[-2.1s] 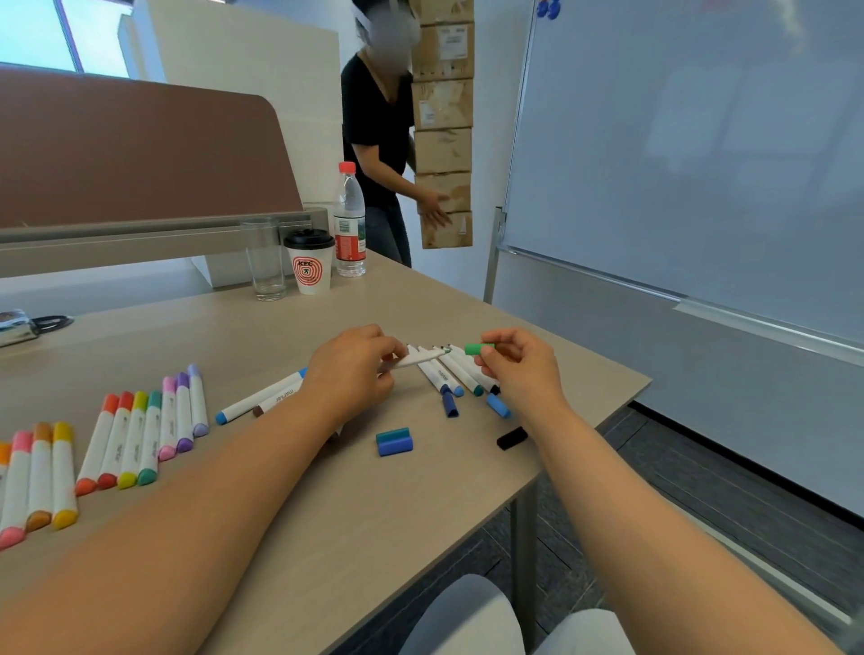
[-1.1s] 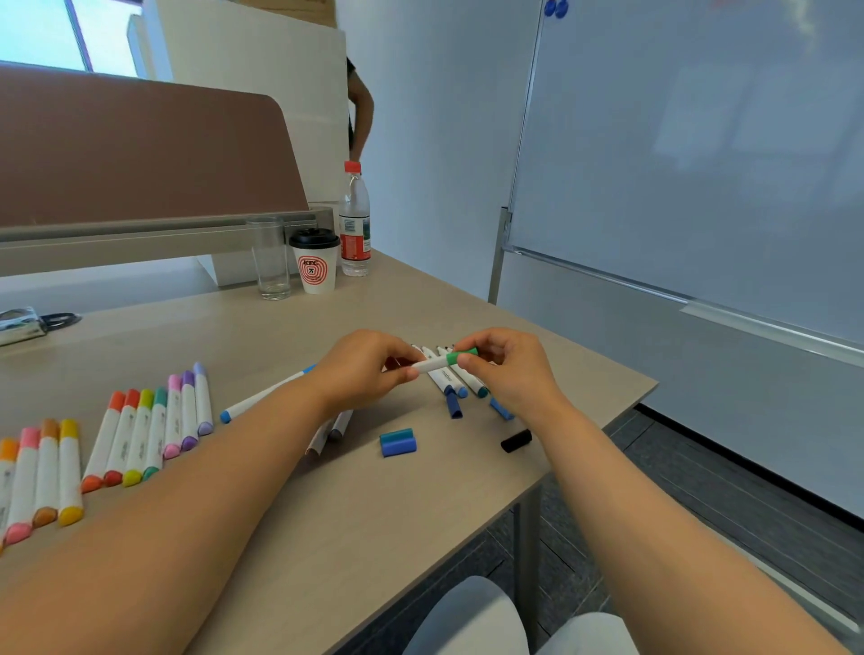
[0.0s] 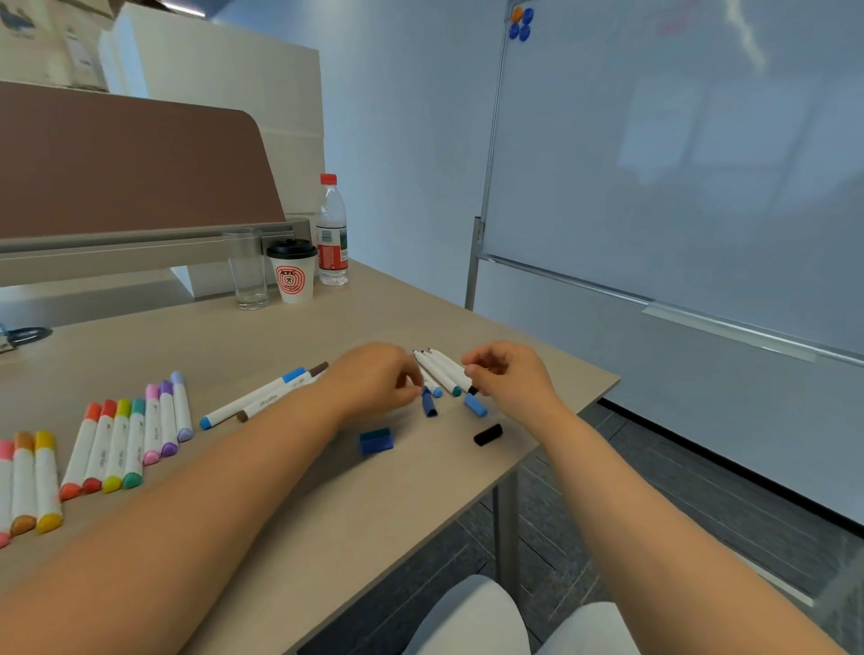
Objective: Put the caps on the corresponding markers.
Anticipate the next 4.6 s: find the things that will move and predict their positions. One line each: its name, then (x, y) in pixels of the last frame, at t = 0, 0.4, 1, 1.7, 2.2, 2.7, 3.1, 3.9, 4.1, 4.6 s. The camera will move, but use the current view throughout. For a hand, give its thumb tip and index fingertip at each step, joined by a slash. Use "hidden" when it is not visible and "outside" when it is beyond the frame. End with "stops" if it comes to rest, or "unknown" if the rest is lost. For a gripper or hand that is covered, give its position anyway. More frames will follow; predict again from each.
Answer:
white marker with green end: (359, 390) (341, 402) stops
green cap: (374, 369) (351, 374) hidden hidden hidden hidden hidden hidden hidden hidden
white marker with black end: (452, 369) (452, 369) (447, 360) (445, 317) (437, 340) (444, 331) (440, 332) (366, 389) (351, 403) (351, 403)
black cap: (487, 435) (490, 426) (424, 348) (385, 336) (385, 342) (404, 344) (399, 348) hidden hidden hidden
white marker with navy end: (410, 369) (410, 369) (410, 369) (410, 369) (410, 369) (410, 369) (410, 369) (410, 369) (410, 369) (390, 348)
left hand: (421, 383)/(423, 380) (496, 421)/(480, 421) (427, 346)/(424, 341) (391, 341)/(389, 330) (389, 345)/(391, 335) (408, 346)/(417, 334) (413, 352)/(417, 340) (362, 373)/(382, 373) (386, 369)/(420, 358) (403, 376)/(389, 372)
right hand: (466, 365)/(460, 362) (502, 365)/(495, 361) (459, 371)/(453, 360) (466, 336)/(454, 327) (450, 350)/(437, 346) (465, 324)/(469, 342) (460, 328)/(465, 346) (431, 353)/(430, 361) (418, 382)/(426, 383) (415, 388)/(426, 395)

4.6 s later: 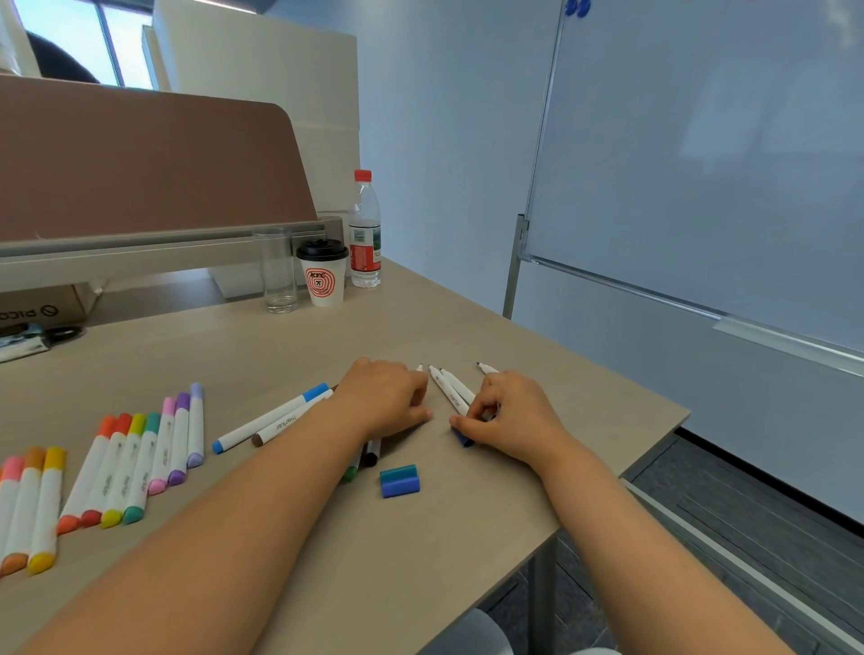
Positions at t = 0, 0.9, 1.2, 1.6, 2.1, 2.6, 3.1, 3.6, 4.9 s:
white marker with navy end: (420, 373) (437, 352) (435, 357) (438, 362) (447, 369) (447, 376) (451, 383) (390, 442) (377, 434)
navy cap: (463, 436) (496, 360) (504, 361) (493, 362) (483, 369) (477, 376) (474, 374) hidden hidden
white marker with light blue end: (448, 392) (448, 392) (448, 392) (448, 392) (448, 392) (448, 392) (448, 392) (448, 392) (415, 357)
light blue cap: (515, 440) (515, 440) (515, 440) (515, 440) (515, 440) (515, 440) (515, 440) (515, 440) (482, 431)
left hand: (434, 400)/(419, 393) (409, 360)/(417, 342) (404, 356)/(412, 339) (405, 358)/(418, 342) (425, 362)/(437, 349) (425, 367)/(435, 361) (443, 391)/(437, 380) (415, 393)/(416, 388) (414, 366)/(405, 334)
right hand: (448, 416)/(460, 424) (487, 363)/(480, 347) (510, 362)/(505, 349) (500, 364)/(496, 356) (487, 372)/(484, 365) (482, 380)/(480, 371) (488, 371)/(477, 360) (502, 375)/(498, 382) (456, 437)/(472, 424)

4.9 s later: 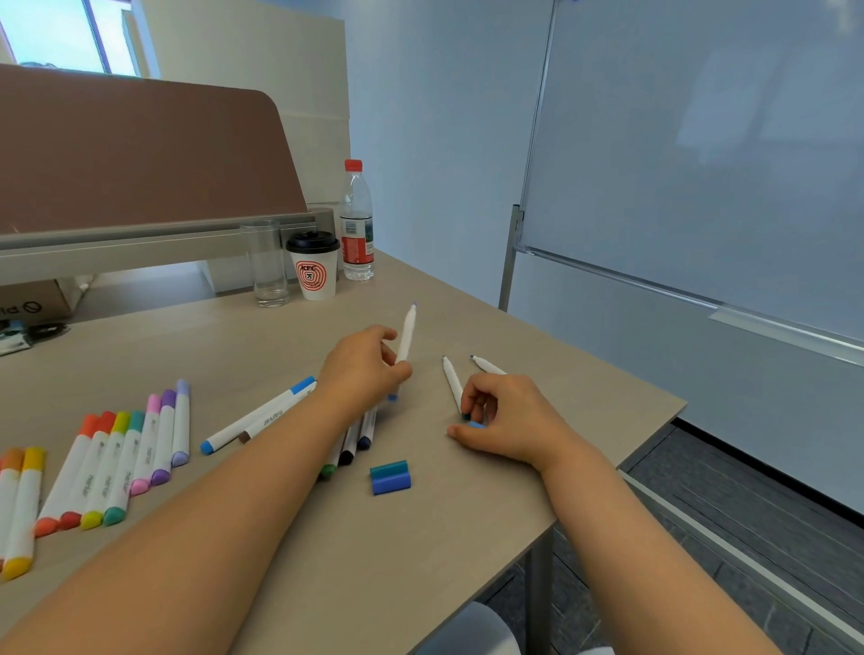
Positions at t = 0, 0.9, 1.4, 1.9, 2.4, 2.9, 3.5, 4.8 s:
white marker with light blue end: (404, 350) (426, 344) (434, 359) (441, 363) (449, 373) (410, 353) (370, 425) (371, 397)
light blue cap: (475, 425) (486, 382) (492, 359) (484, 362) (487, 374) (420, 337) (393, 365) (397, 359)
white marker with royal blue end: (489, 366) (489, 366) (489, 366) (491, 369) (494, 371) (495, 373) (482, 367) (459, 399)
royal blue cap: (391, 483) (391, 483) (391, 483) (391, 483) (391, 483) (391, 483) (391, 483) (393, 381)
left hand: (406, 359)/(397, 327) (418, 360)/(418, 344) (414, 355)/(415, 339) (421, 364)/(429, 348) (428, 373)/(439, 355) (410, 355)/(411, 335) (386, 416)/(389, 399) (387, 381)/(392, 373)
right hand: (449, 432)/(465, 417) (468, 377)/(480, 385) (491, 360)/(482, 348) (481, 364)/(472, 353) (471, 377)/(465, 363) (515, 382)/(498, 363) (485, 366)/(481, 352) (460, 391)/(445, 374)

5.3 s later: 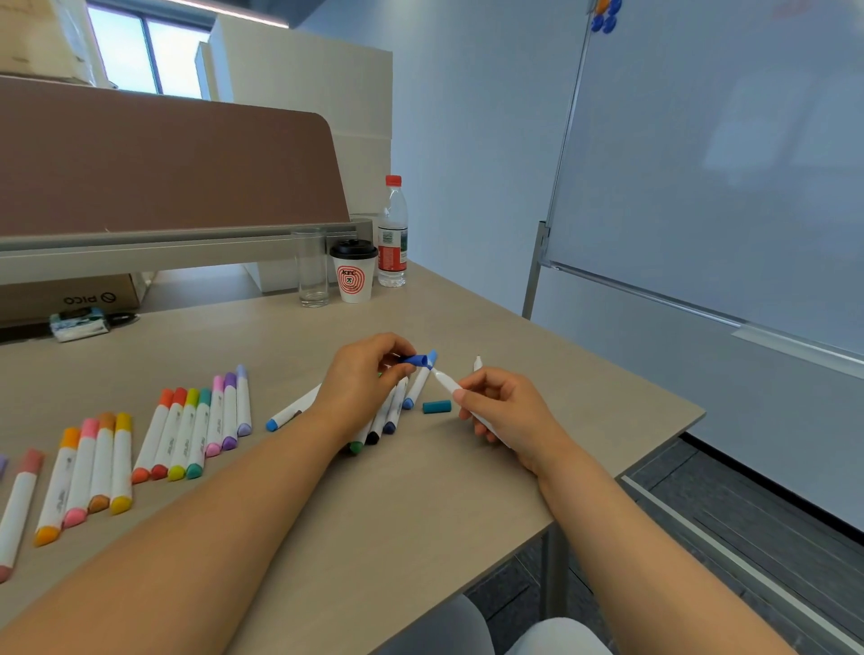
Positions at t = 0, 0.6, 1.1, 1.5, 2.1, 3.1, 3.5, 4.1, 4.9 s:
white marker with royal blue end: (463, 397) (456, 383) (451, 379) (460, 377) (441, 373) stops
royal blue cap: (416, 361) (434, 363) (430, 358) (462, 338) (450, 350) stops
white marker with teal end: (478, 365) (478, 365) (478, 365) (478, 365) (479, 379) (395, 328) (386, 350) (370, 338) (273, 383)
teal cap: (436, 406) (436, 406) (436, 406) (436, 406) hidden (352, 330) (355, 339) (352, 323) (256, 349)
left hand: (409, 360)/(413, 346) (421, 351)/(427, 346) (416, 343)/(422, 335) (398, 366)/(411, 365) (435, 390)/(432, 389) (357, 338)/(354, 321) (360, 345)/(362, 328) (317, 319)/(338, 300) (221, 362)/(244, 324)
right hand: (453, 390)/(450, 392) (453, 386)/(448, 375) (453, 383)/(457, 373) (459, 355)/(462, 356) (471, 350)/(465, 344) (407, 340)/(408, 343) (395, 357)/(394, 355) (382, 349)/(382, 342) (267, 372)/(263, 340)

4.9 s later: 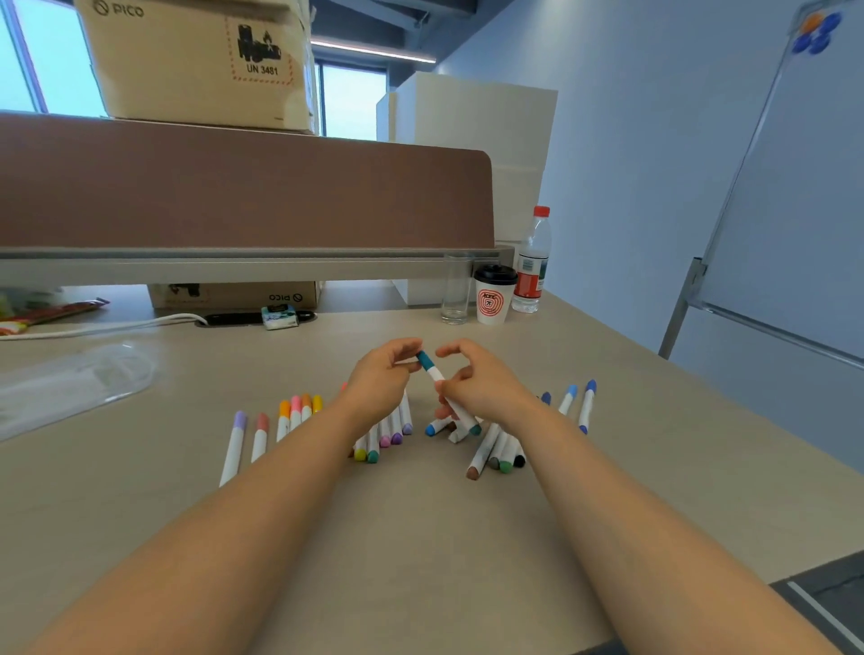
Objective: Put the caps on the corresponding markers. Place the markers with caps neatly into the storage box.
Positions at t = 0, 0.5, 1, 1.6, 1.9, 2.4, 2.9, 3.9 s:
white marker with teal end: (450, 396) (424, 411) (420, 400) stops
clear plastic storage box: (61, 389) (61, 389) (61, 389) outside outside (163, 640) (396, 593) (441, 506)
left hand: (398, 368)/(416, 338) (365, 375)/(378, 377) (148, 403)/(160, 391) outside outside (147, 637)/(185, 585) (323, 592)/(358, 555) (488, 395)/(492, 394)
right hand: (435, 383)/(433, 355) (426, 385)/(433, 385) (222, 370)/(225, 376) outside outside (300, 577)/(399, 546) (472, 627)/(515, 617) (561, 399)/(554, 402)

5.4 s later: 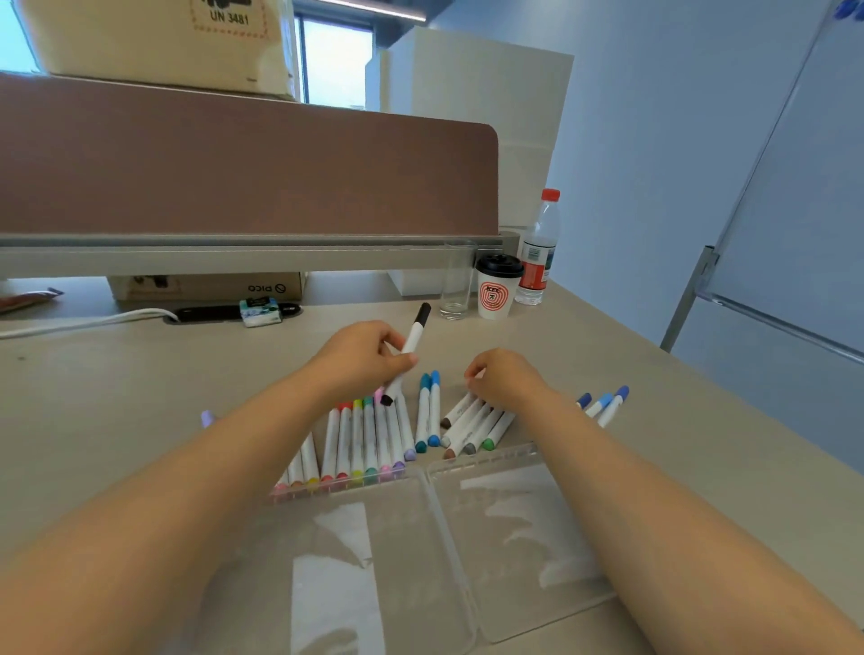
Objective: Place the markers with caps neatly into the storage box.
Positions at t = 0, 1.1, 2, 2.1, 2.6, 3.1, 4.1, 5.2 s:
white marker with black end: (406, 354) (227, 537) (200, 573) (203, 572) (215, 582) (213, 599) (217, 593) (222, 589)
black cap: (423, 313) (225, 470) (219, 475) (216, 474) (214, 493) (211, 528) stops
white marker with dark brown cap: (460, 408) (313, 479) (311, 508) (311, 509) (307, 514) (306, 521) (246, 570) (213, 619)
left hand: (418, 351)/(408, 345) (248, 566)/(246, 456) (210, 570)/(227, 523) (217, 563)/(220, 526) (213, 569)/(232, 528) (208, 641)/(233, 551) outside/(227, 511) outside/(218, 509)
right hand: (471, 380)/(470, 380) (305, 453)/(289, 405) (298, 474)/(280, 431) (298, 475)/(276, 431) (291, 476)/(267, 434) (299, 477)/(270, 453) (224, 539)/(238, 542) (191, 583)/(227, 581)

